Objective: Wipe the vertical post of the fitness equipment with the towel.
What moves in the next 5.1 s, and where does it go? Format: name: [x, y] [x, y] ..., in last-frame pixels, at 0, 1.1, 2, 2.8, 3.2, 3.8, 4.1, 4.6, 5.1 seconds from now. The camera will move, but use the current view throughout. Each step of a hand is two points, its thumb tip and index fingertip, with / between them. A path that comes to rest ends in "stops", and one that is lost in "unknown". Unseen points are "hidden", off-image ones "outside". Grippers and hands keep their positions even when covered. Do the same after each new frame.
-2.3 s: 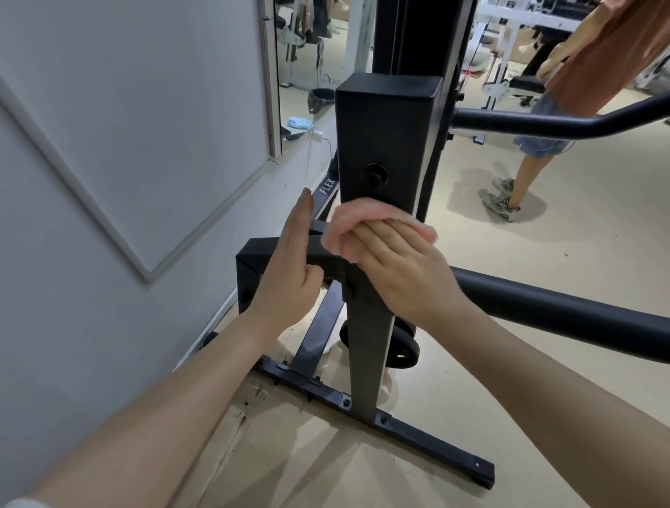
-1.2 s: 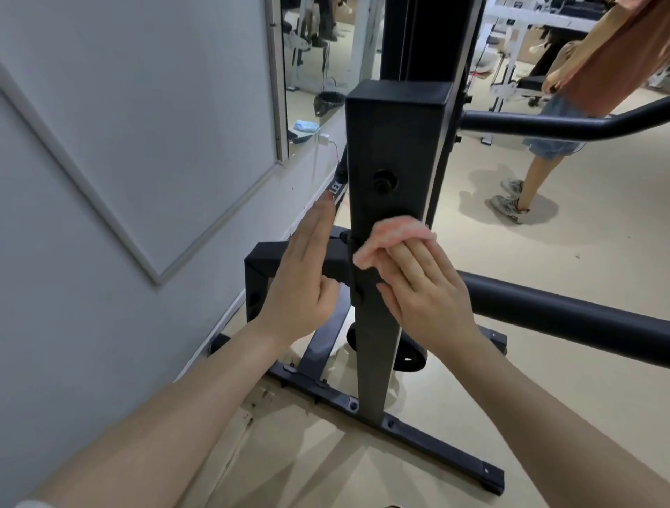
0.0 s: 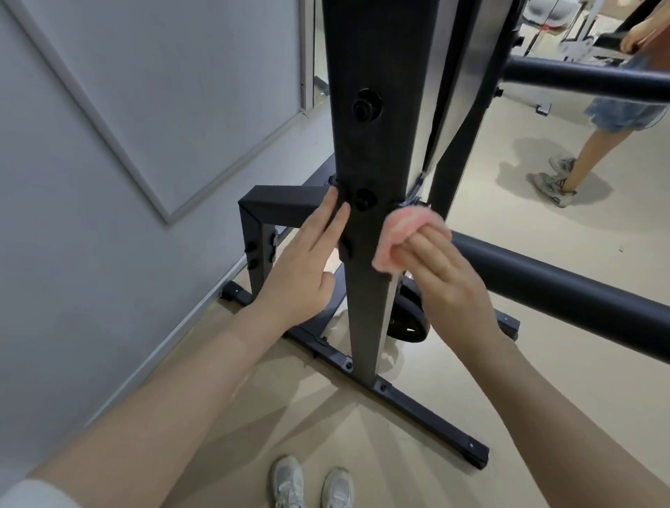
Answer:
pink towel: [406, 233] [364, 274] [356, 275] [357, 280] [364, 268] [366, 309] [396, 284] [396, 278] [387, 288]
left hand: [318, 266]/[347, 199] [313, 293]/[336, 242] [323, 279]/[342, 254] [319, 305]/[335, 282] [317, 301]/[335, 272] [318, 304]/[342, 260] [340, 320]/[361, 283] [368, 327]/[367, 295] [371, 320]/[363, 293]
right hand: [402, 260]/[399, 238] [355, 299]/[342, 286] [356, 289]/[353, 276] [357, 296]/[355, 280] [363, 289]/[356, 276] [367, 321]/[354, 308] [384, 304]/[378, 281] [376, 303]/[380, 276] [381, 308]/[384, 282]

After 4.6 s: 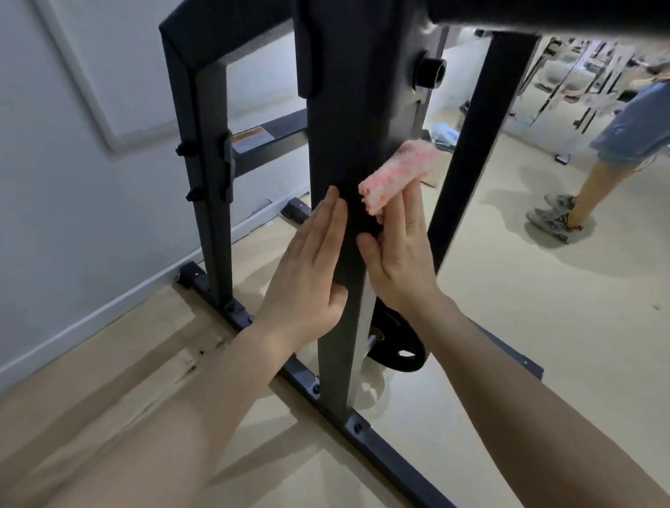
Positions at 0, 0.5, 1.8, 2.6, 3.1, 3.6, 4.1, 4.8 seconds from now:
pink towel: [398, 176] [380, 206] [336, 273] [361, 271] [348, 306] [332, 320] [346, 310] [334, 338]
left hand: [339, 277]/[342, 193] [346, 273]/[337, 206] [282, 310]/[282, 244] [329, 313]/[331, 264] [321, 313]/[325, 265] [308, 310]/[319, 267] [322, 330]/[327, 296] [313, 370]/[308, 333]
right hand: [357, 223]/[369, 172] [365, 242]/[375, 199] [329, 301]/[314, 282] [344, 298]/[355, 272] [346, 326]/[332, 309] [336, 341]/[322, 326] [341, 336]/[328, 327] [336, 354]/[318, 343]

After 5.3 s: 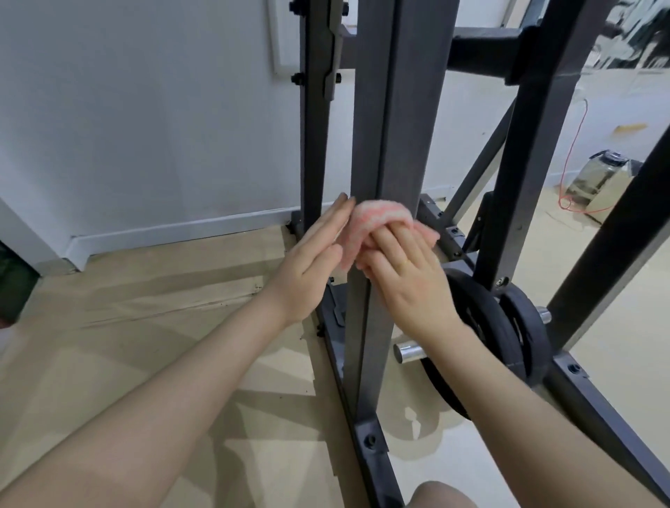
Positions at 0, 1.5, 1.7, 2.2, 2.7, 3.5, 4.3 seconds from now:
pink towel: [377, 223] [371, 237] [363, 306] [355, 310] [353, 359] [364, 359] [371, 374]
left hand: [338, 242]/[353, 194] [336, 239]/[348, 200] [344, 255]/[363, 225] [347, 258]/[365, 222] [303, 328]/[319, 304] [338, 332]/[341, 307] [346, 365]/[353, 340]
right hand: [368, 257]/[365, 245] [374, 257]/[355, 247] [375, 323]/[357, 311] [362, 328]/[357, 317] [351, 376]/[355, 360] [344, 367]/[357, 343] [362, 377]/[378, 356]

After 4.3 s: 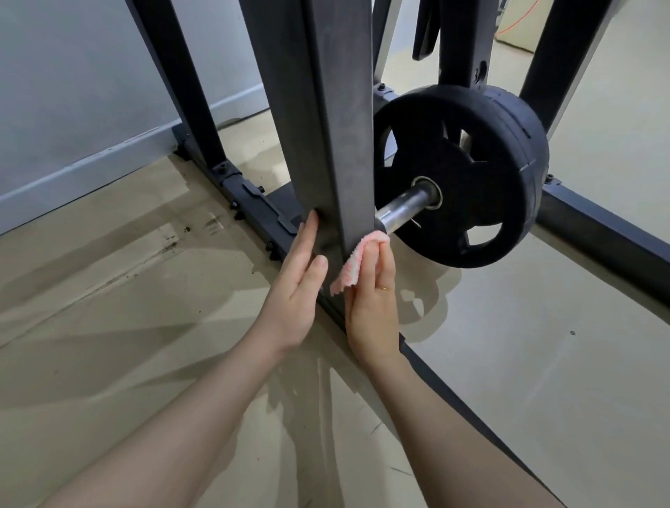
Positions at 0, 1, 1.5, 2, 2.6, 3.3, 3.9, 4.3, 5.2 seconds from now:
pink towel: [359, 258] [356, 298] [366, 311] [361, 315] [322, 302] [347, 300] [315, 262] [248, 93] outside
left hand: [322, 253]/[318, 212] [328, 262]/[322, 230] [327, 272]/[322, 240] [313, 284]/[314, 259] [272, 324]/[270, 297] [266, 302]/[268, 272] [197, 262]/[209, 231] [71, 62]/[104, 21] unknown
right hand: [348, 267]/[360, 229] [360, 275]/[349, 266] [365, 311]/[362, 288] [358, 333]/[341, 322] [334, 304]/[323, 277] [339, 309]/[322, 291] [313, 255]/[299, 227] [260, 78]/[265, 69] unknown

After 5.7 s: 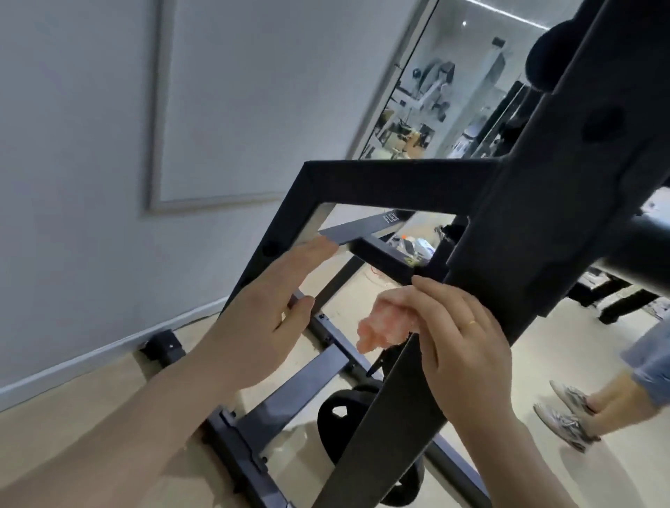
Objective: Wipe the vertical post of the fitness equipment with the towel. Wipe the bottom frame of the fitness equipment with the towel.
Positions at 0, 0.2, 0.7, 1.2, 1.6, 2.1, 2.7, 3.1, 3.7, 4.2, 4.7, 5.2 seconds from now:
pink towel: [385, 324] [427, 251] [505, 128] [619, 24] outside outside outside outside outside outside [446, 130] [414, 156]
left hand: [312, 297]/[347, 244] [366, 214]/[397, 154] [408, 189]/[445, 152] outside outside outside outside outside outside outside [322, 109]/[342, 121] [326, 184]/[351, 165]
right hand: [425, 314]/[405, 286] [464, 243]/[456, 214] [557, 141]/[532, 119] outside/[639, 20] outside outside outside outside outside outside [425, 156]/[438, 125] [378, 167]/[408, 158]

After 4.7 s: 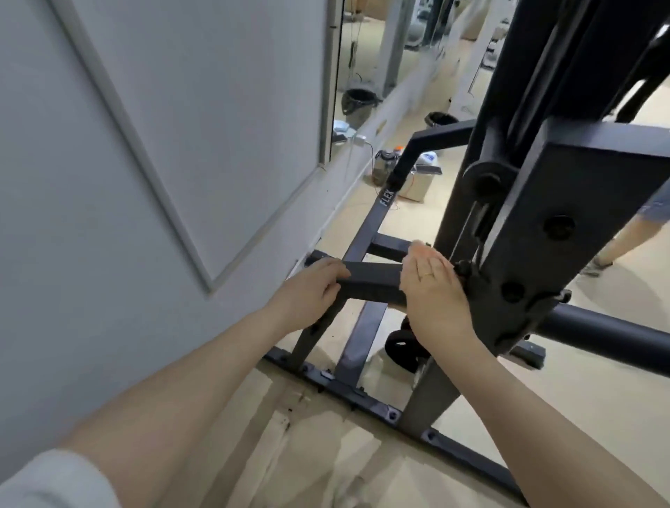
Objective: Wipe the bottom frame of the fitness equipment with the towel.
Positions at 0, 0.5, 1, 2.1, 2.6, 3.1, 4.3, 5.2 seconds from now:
pink towel: [420, 255] [403, 262] [404, 264] [378, 264] [328, 282] [382, 276] [361, 261] [325, 286]
left hand: [336, 280]/[348, 267] [349, 289]/[357, 257] [344, 286]/[357, 257] [323, 292]/[341, 258] [287, 287]/[299, 266] [320, 295]/[335, 265] [341, 282]/[353, 259] [254, 276]/[273, 264]
right hand: [412, 285]/[413, 247] [384, 290]/[399, 260] [399, 301]/[401, 266] [378, 289]/[379, 261] [314, 314]/[321, 288] [399, 301]/[396, 264] [348, 284]/[347, 261] [319, 318]/[320, 289]

